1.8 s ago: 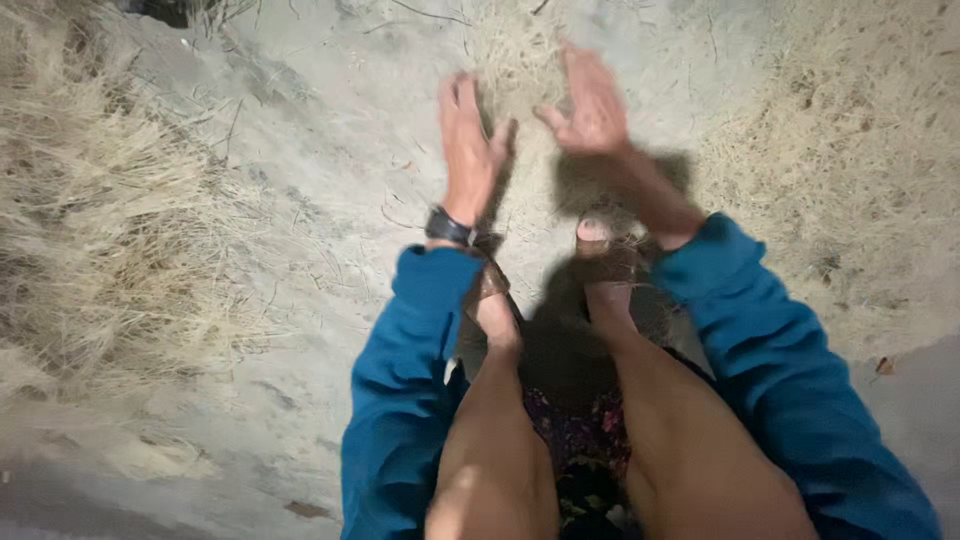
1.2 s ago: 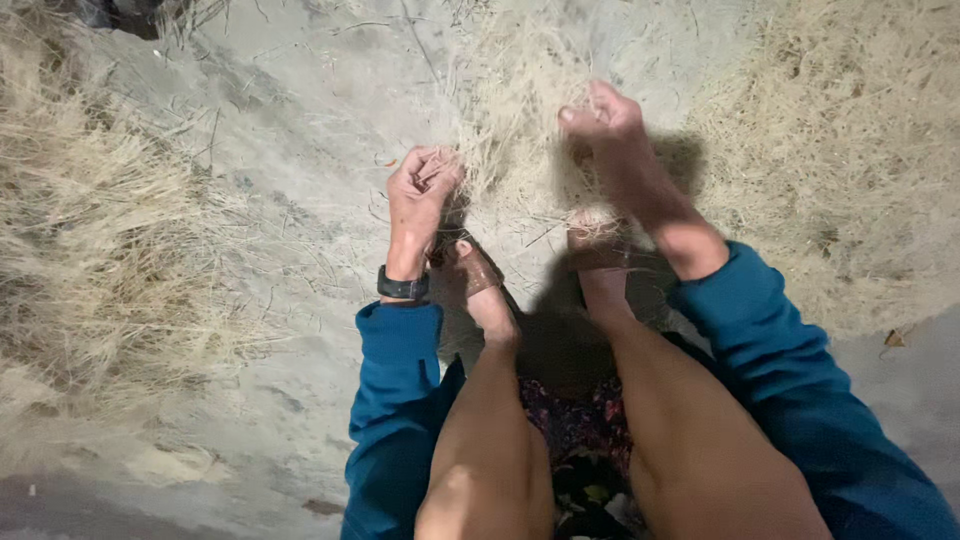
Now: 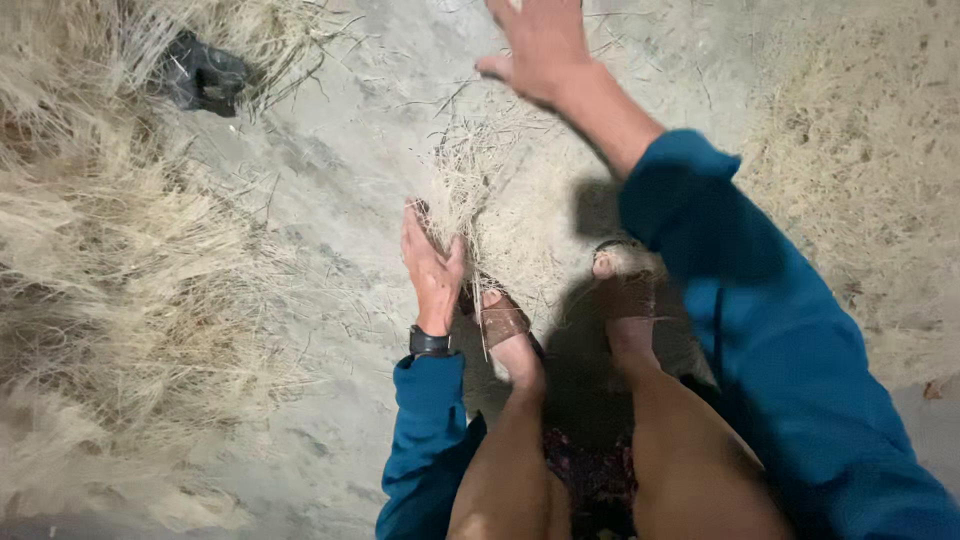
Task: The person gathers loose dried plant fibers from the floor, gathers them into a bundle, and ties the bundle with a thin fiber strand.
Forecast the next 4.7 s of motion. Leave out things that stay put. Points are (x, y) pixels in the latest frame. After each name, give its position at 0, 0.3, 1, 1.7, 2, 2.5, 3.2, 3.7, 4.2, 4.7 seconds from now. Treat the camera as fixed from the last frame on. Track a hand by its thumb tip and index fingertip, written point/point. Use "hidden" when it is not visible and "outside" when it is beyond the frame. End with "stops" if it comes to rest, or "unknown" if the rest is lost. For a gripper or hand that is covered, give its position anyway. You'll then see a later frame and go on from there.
clump of dried straw fibers: (480, 195) (481, 222) (527, 241) (547, 260) (554, 276) (545, 259) (536, 257) (552, 202) (558, 218) (528, 192)
left hand: (460, 241)/(408, 211) (487, 249)/(431, 221) (540, 252)/(529, 221) (529, 246)/(524, 243) (568, 254)/(569, 249) (550, 242)/(544, 236) (566, 237)/(565, 260) (585, 212)/(560, 199) (586, 239)/(534, 151) (532, 187)/(477, 152)
right hand: (462, 73)/outside (467, 192)/(492, 144) (581, 195)/(574, 143) (538, 208)/(514, 197) (539, 227)/(551, 238) (533, 222)/(540, 199) (531, 222)/(514, 188) (564, 134)/(543, 89) (560, 205)/(547, 197) (534, 238)/(562, 239)

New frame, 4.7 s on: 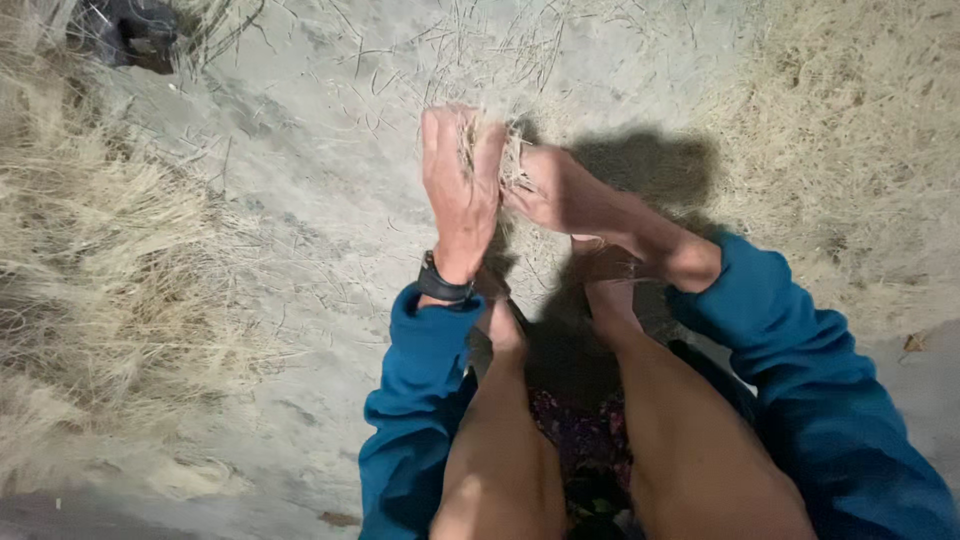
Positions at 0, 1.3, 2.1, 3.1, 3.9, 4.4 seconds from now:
clump of dried straw fibers: (495, 150) (490, 122) (518, 102) (518, 102) (500, 87) (490, 95)
left hand: (493, 143)/(437, 106) (473, 131)/(460, 104) (501, 20)/outside (463, 243)/(387, 190) (487, 115)/(480, 58) (520, 148)/(461, 72)
right hand: (504, 201)/(533, 200) (485, 203)/(505, 147) unknown

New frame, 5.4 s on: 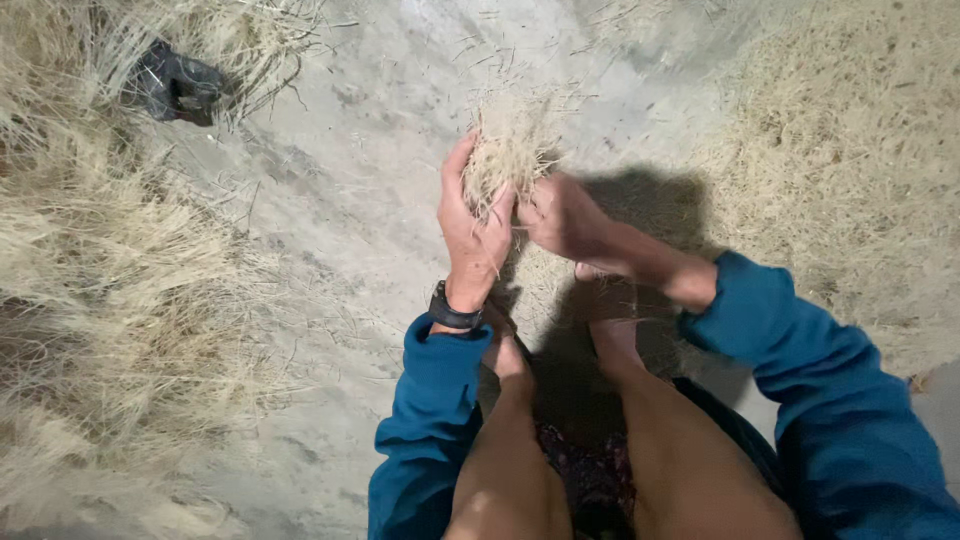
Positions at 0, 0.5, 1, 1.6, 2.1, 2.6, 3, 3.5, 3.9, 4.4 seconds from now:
clump of dried straw fibers: (507, 158) (521, 183) (528, 197) (511, 217) (506, 191) (499, 208) (494, 214) (504, 195) (504, 195) (488, 208)
left hand: (508, 184)/(462, 145) (532, 219)/(490, 144) (532, 225)/(509, 167) (511, 246)/(483, 165) (513, 181)/(509, 160) (490, 179)/(495, 168) (477, 173)/(498, 156) (510, 106)/(486, 84) (437, 282)/(381, 262) (509, 237)/(497, 199)
right hand: (513, 222)/(532, 229) (521, 231)/(551, 211) (534, 220)/(558, 214) (502, 221)/(507, 208) (498, 237)/(491, 196) (522, 230)/(534, 222) (518, 218)/(544, 230) (504, 81)/(516, 114) (638, 189)/(659, 164) (547, 214)/(558, 202)

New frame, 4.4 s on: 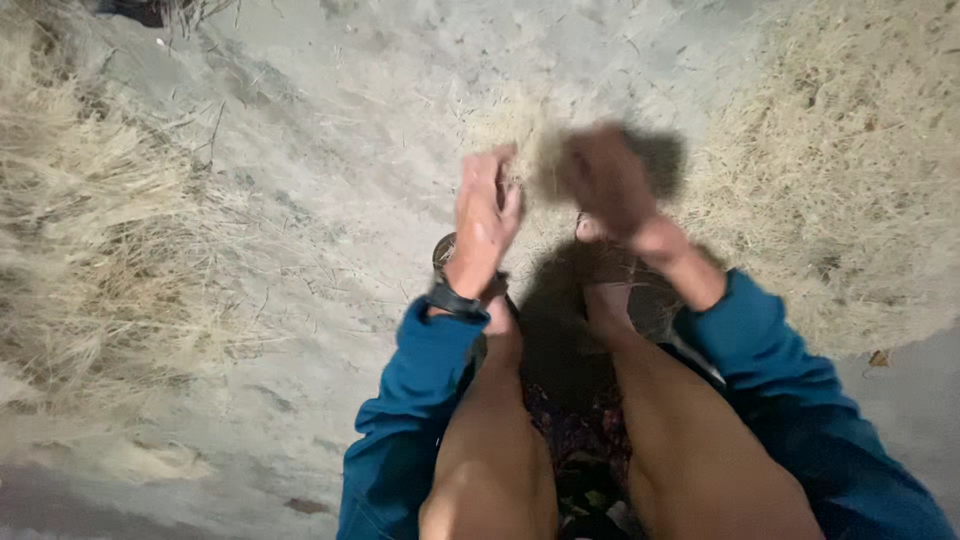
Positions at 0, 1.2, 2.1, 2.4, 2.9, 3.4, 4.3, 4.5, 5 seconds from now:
clump of dried straw fibers: (525, 150) (543, 140) (549, 116) (563, 117) (549, 123) (557, 137) (608, 142) stops
left hand: (515, 189)/(505, 144) (531, 176)/(517, 116) (536, 129)/(492, 70) (533, 128)/(508, 84) (509, 104)/(479, 81) (523, 116)/(526, 106) (596, 66)/outside (591, 161)/(601, 141) (538, 211)/(488, 146)
right hand: (558, 166)/(570, 154) (572, 158)/(553, 115) (546, 177)/(537, 156) (531, 183)/(573, 171) (544, 162)/(546, 154) (551, 188)/(560, 171) unknown

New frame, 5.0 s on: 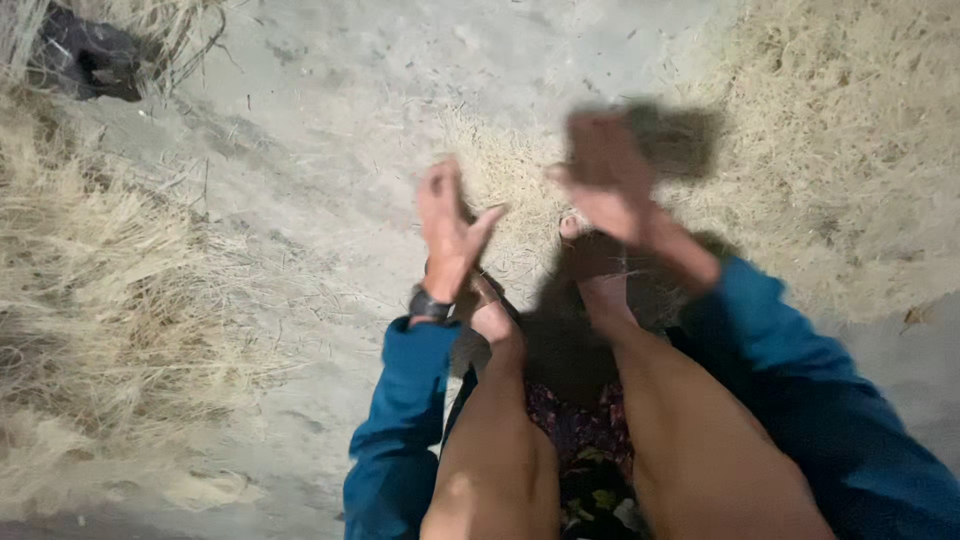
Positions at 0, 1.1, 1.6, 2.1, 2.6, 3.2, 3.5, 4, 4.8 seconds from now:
clump of dried straw fibers: (513, 180) (513, 180) (476, 133) (485, 130) (478, 158) (472, 151) (458, 172) (468, 148) (479, 131)
left hand: (513, 218)/(453, 163) (223, 80)/(173, 27) (480, 148)/(457, 118) (473, 157)/(490, 139) (481, 207)/(439, 164) (485, 192)/(441, 137) (486, 184)/(446, 156) (464, 163)/(472, 180) (487, 176)/(480, 169)
right hand: (556, 184)/(573, 131) outside (494, 131)/(495, 127) (513, 144)/(505, 129) (510, 209)/(497, 144) (484, 171)/(482, 117) (464, 227)/(468, 157) (484, 189)/(503, 169) (475, 175)/(484, 120)

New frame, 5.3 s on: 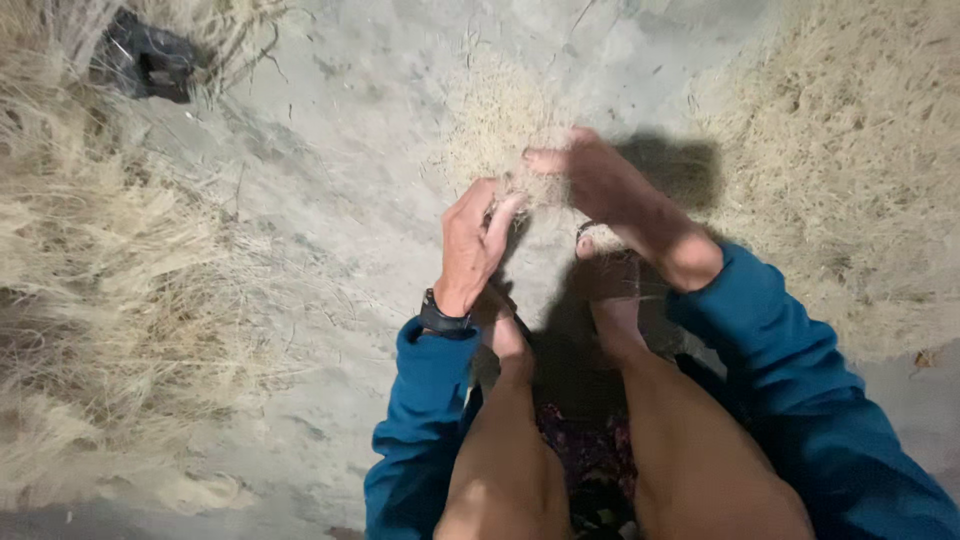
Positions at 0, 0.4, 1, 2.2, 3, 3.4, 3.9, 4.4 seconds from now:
clump of dried straw fibers: (521, 177) (497, 128) (505, 114) (498, 118) (526, 173) (944, 210) (879, 154) hidden
left hand: (521, 204)/(514, 198) (526, 239)/(488, 179) (495, 125)/(457, 60) (446, 75)/(405, 32) (549, 220)/(501, 157) (722, 318)/(754, 216) (503, 209)/(489, 196) (368, 298)/(355, 291)
right hand: (537, 189)/(527, 175) (532, 224)/(521, 161) (504, 114)/(517, 56) (453, 29)/outside (513, 165)/(530, 125) outside (539, 263)/(543, 265) (783, 104)/(787, 88)

